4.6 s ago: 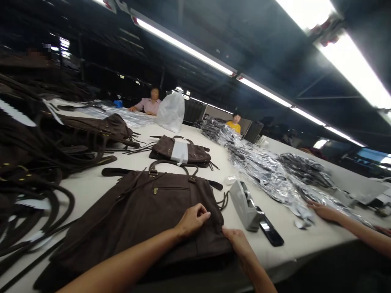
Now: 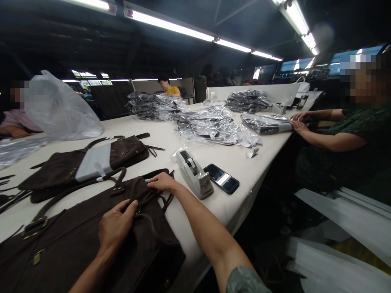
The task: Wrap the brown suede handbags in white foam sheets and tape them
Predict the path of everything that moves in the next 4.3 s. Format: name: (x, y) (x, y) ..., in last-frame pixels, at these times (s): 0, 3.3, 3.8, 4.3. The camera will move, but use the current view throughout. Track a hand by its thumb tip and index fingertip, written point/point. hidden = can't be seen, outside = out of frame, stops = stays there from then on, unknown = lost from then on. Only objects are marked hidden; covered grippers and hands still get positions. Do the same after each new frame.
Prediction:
brown suede handbag: (76, 256) (90, 239) (87, 249) (84, 255)
left hand: (136, 200)/(130, 202) (152, 197)/(149, 186) (151, 197)/(144, 184) (157, 188)/(146, 180)
right hand: (147, 186)/(145, 185) (152, 194)/(153, 191) (157, 207)/(159, 196) (162, 217)/(164, 211)

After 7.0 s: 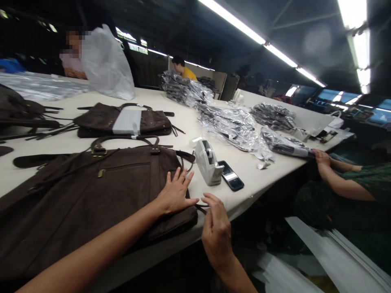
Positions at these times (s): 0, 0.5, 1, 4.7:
brown suede handbag: (104, 195) (84, 216) (87, 217) (97, 218)
left hand: (198, 198)/(192, 172) (156, 182)/(156, 161) (83, 218)/(70, 202) outside
right hand: (209, 209)/(198, 198) (168, 224)/(181, 201) (161, 203)/(161, 178) (40, 176)/(53, 179)

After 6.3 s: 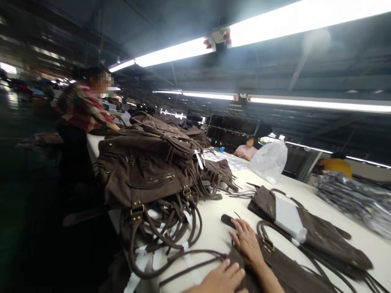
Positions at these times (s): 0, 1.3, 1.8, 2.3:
brown suede handbag: (278, 277) outside outside outside
right hand: (230, 230)/(229, 220) outside outside outside

